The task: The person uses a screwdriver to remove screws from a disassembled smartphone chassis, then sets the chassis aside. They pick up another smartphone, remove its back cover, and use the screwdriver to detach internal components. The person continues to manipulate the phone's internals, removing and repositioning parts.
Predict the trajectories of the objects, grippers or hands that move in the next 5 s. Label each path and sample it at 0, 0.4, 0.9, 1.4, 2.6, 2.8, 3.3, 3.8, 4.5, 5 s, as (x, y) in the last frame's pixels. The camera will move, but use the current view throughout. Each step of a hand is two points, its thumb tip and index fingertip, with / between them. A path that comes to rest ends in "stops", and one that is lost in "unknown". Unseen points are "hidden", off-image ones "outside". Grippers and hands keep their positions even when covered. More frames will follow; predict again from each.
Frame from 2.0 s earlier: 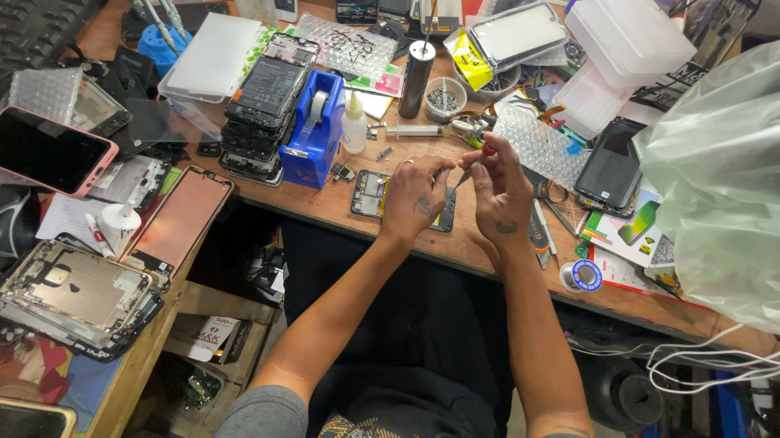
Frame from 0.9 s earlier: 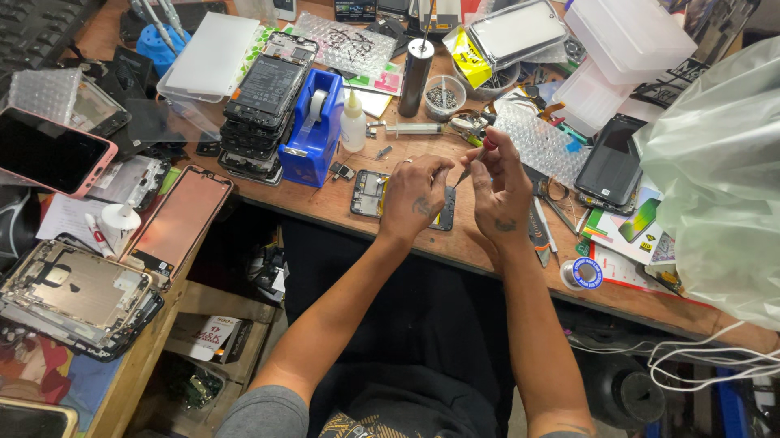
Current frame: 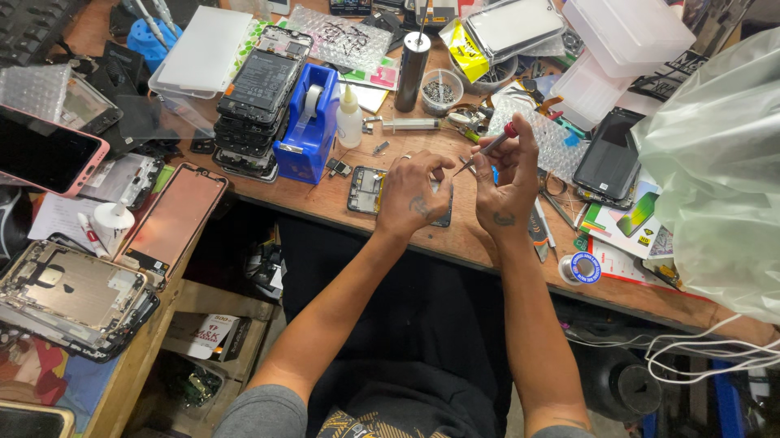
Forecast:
precision screwdriver with red cap: (484, 151) (479, 153) (484, 153) (496, 146) (468, 160) (465, 160) (463, 165) stops
left hand: (448, 179)/(453, 166) (431, 186)/(448, 172) (456, 185)/(452, 181) (438, 104)/(434, 106) (443, 152)/(440, 151) (441, 152)/(439, 152) stops
right hand: (475, 157)/(516, 116) (468, 160)/(501, 117) (473, 159)/(513, 116) (487, 152)/(531, 113) (455, 168)/(482, 127) (451, 168)/(480, 130) (448, 171)/(472, 137) (442, 176)/(469, 140) (459, 167)/(475, 139) (449, 178)/(467, 141)

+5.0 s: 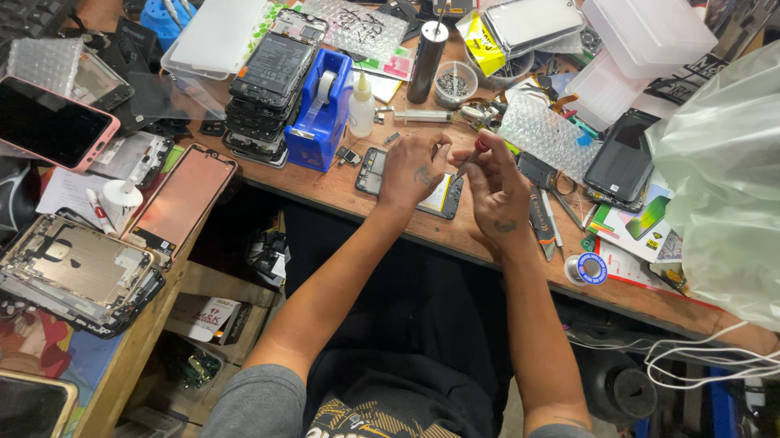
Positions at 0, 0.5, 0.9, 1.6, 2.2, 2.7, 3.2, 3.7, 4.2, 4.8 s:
precision screwdriver with red cap: (469, 162) (469, 165) (472, 165) (473, 163) (475, 165) (478, 157) (514, 149) (517, 149) (513, 151) (505, 152)
left hand: (447, 144)/(446, 147) (448, 145)/(447, 145) (448, 145)/(446, 146) (448, 144)/(447, 144) (448, 145)/(447, 147) (448, 146)/(447, 146) (459, 173)/(461, 165) (461, 156)/(459, 153) (453, 90)/(451, 88) (453, 141)/(458, 132)
right hand: (459, 173)/(479, 136) (457, 173)/(483, 138) (460, 170)/(486, 138) (470, 167)/(490, 133) (466, 166)/(491, 134) (472, 165)/(503, 126) (510, 152)/(559, 124) (510, 153)/(559, 126) (507, 158)/(554, 130) (498, 157)/(539, 125)

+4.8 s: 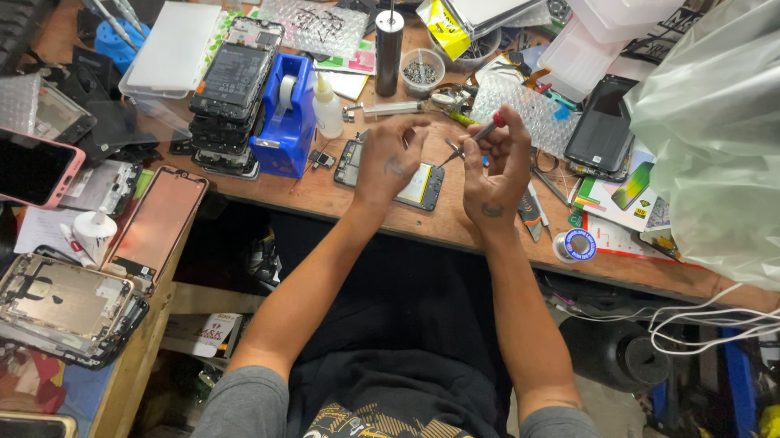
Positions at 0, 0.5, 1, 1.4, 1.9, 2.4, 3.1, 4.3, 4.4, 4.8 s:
precision screwdriver with red cap: (474, 139) (466, 147) (451, 154) (453, 151) (453, 157) (451, 158) (451, 156) (462, 148) (466, 149) (478, 143)
left hand: (423, 133)/(428, 123) (424, 150)/(425, 140) (421, 148)/(422, 139) (421, 148)/(422, 141) (421, 147)/(421, 140) (420, 146)/(422, 141) (422, 147)/(423, 142) (421, 146)/(423, 140) (422, 148)/(425, 142) (443, 177)/(439, 164)
right hand: (469, 145)/(505, 107) (457, 149)/(486, 110) (437, 158)/(459, 125) (444, 161)/(463, 119) (440, 164)/(459, 131) (435, 165)/(456, 127) (447, 163)/(463, 126) (453, 157)/(484, 117) (458, 154)/(494, 116) (471, 151)/(516, 116)

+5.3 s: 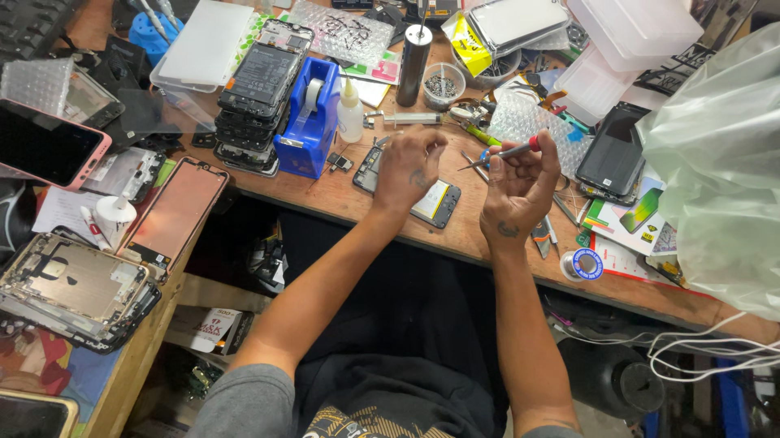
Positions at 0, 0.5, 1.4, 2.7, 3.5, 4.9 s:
precision screwdriver with red cap: (502, 156) (501, 154) (480, 166) (461, 172) (470, 175) (478, 166)
left hand: (442, 145)/(443, 144) (449, 84)/(447, 82) (446, 168)/(452, 167) (440, 166)/(444, 164) stops
right hand: (493, 159)/(544, 131) (493, 160)/(540, 130) (473, 169)/(506, 135) (454, 176)/(472, 145) (464, 173)/(483, 147) (470, 170)/(507, 134)

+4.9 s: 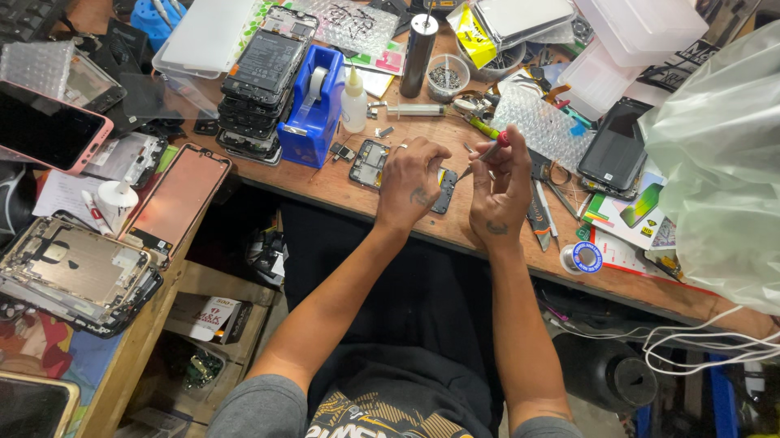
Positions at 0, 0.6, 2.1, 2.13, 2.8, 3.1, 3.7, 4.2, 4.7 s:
precision screwdriver with red cap: (481, 159) (484, 160) (506, 160) (506, 160) (479, 167) (478, 166) (469, 171) stops
left hand: (442, 157)/(447, 157) (431, 168)/(450, 158) (447, 78)/(452, 67) (445, 79)/(451, 66) (446, 168)/(449, 167) stops
right hand: (473, 164)/(512, 128) (476, 162)/(514, 127) (498, 163)/(549, 135) (498, 163)/(549, 135) (469, 171)/(506, 139) (468, 171)/(504, 139) (456, 176)/(481, 145) (463, 173)/(485, 144) (463, 177)/(489, 143)

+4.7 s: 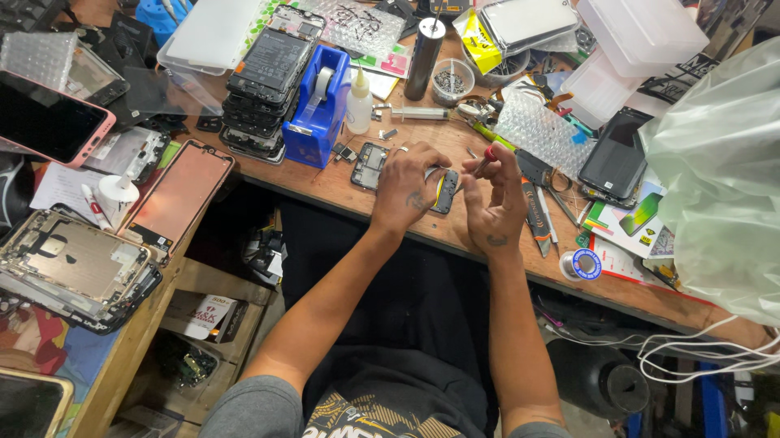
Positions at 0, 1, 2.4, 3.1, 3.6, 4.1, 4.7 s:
right hand: (465, 179)/(493, 147) (471, 176)/(508, 141) (473, 176)/(509, 143) (463, 182)/(503, 146) (472, 177)/(515, 142) (471, 178)/(512, 144) (465, 186)/(499, 156)

